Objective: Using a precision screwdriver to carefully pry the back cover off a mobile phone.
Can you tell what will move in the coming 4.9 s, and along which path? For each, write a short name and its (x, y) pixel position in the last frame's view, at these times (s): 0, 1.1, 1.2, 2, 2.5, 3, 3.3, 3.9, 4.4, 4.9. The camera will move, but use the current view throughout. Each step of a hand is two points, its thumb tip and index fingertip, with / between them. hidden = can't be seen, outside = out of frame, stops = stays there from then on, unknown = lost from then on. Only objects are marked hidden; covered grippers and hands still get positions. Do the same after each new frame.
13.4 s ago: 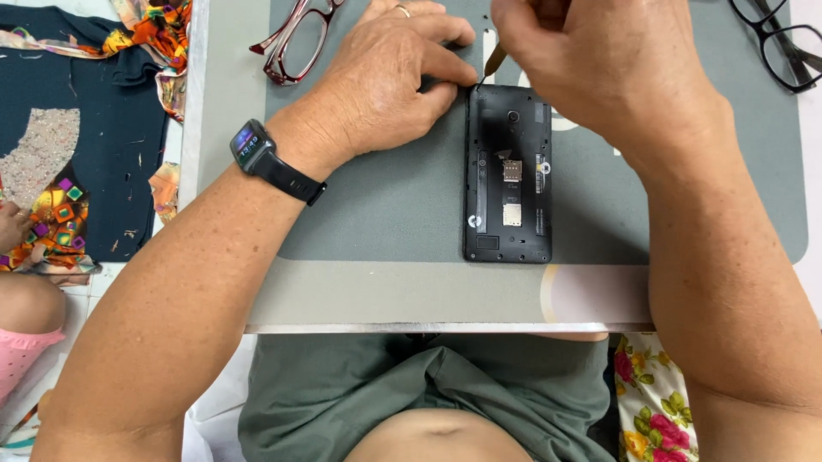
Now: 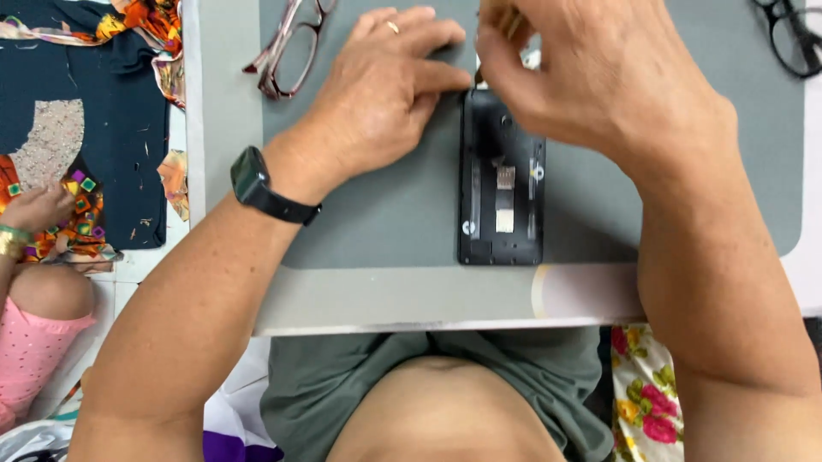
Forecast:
brass precision screwdriver: (506, 31) (501, 43) (504, 42) (519, 44) (515, 42) (516, 42) (517, 44) outside (633, 21) (610, 33)
right hand: (506, 30)/(505, 38) (486, 44)/(446, 0) (500, 38)/outside (505, 47)/outside (480, 39)/outside (485, 47)/outside (477, 42)/(468, 3) outside (644, 1)/outside (614, 11)/outside

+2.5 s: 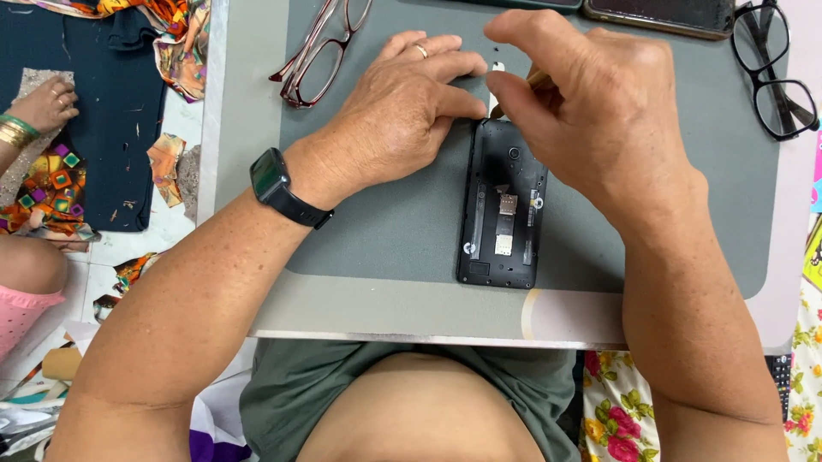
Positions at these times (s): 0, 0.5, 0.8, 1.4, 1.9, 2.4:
brass precision screwdriver: (536, 80) (537, 80) (538, 82) (614, 50) (639, 69) (618, 78)
right hand: (503, 72)/(498, 35) (507, 80)/(499, 36) (500, 75)/(498, 40) (613, 19)/(633, 30) (651, 53)/(668, 3) (624, 59)/(645, 9)

